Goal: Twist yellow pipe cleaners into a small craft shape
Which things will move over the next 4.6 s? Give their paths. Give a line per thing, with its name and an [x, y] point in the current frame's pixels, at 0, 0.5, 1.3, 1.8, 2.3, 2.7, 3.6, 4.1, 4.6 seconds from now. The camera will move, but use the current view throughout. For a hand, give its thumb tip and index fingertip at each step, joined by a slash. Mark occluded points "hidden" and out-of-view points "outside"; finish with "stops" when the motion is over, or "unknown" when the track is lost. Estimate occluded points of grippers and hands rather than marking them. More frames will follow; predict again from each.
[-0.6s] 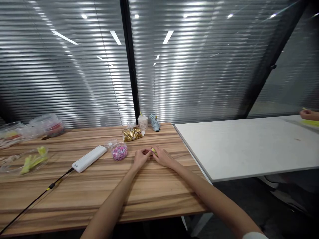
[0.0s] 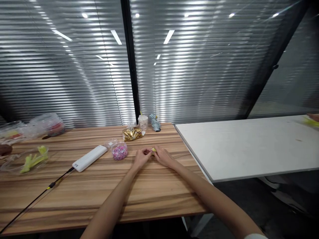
left hand: [152, 152]/[153, 152] [154, 152]/[153, 152] [154, 150]/[155, 153] [157, 151]/[155, 155] [156, 150]/[153, 158] [155, 154]/[157, 157] [154, 152]/[154, 150] [154, 153]/[155, 152] [153, 153]/[154, 150]
right hand: [154, 152]/[154, 152] [154, 152]/[153, 151] [155, 151]/[154, 150] [158, 146]/[158, 147] [157, 149]/[156, 148] [157, 149]/[155, 148] [154, 152]/[151, 149] stops

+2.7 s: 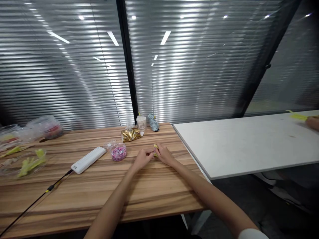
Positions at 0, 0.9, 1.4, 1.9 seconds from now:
left hand: [153, 154]/[156, 157] [152, 152]/[152, 150] [152, 153]/[154, 152] [152, 153]/[153, 150]
right hand: [156, 149]/[154, 148] [153, 152]/[149, 149] stops

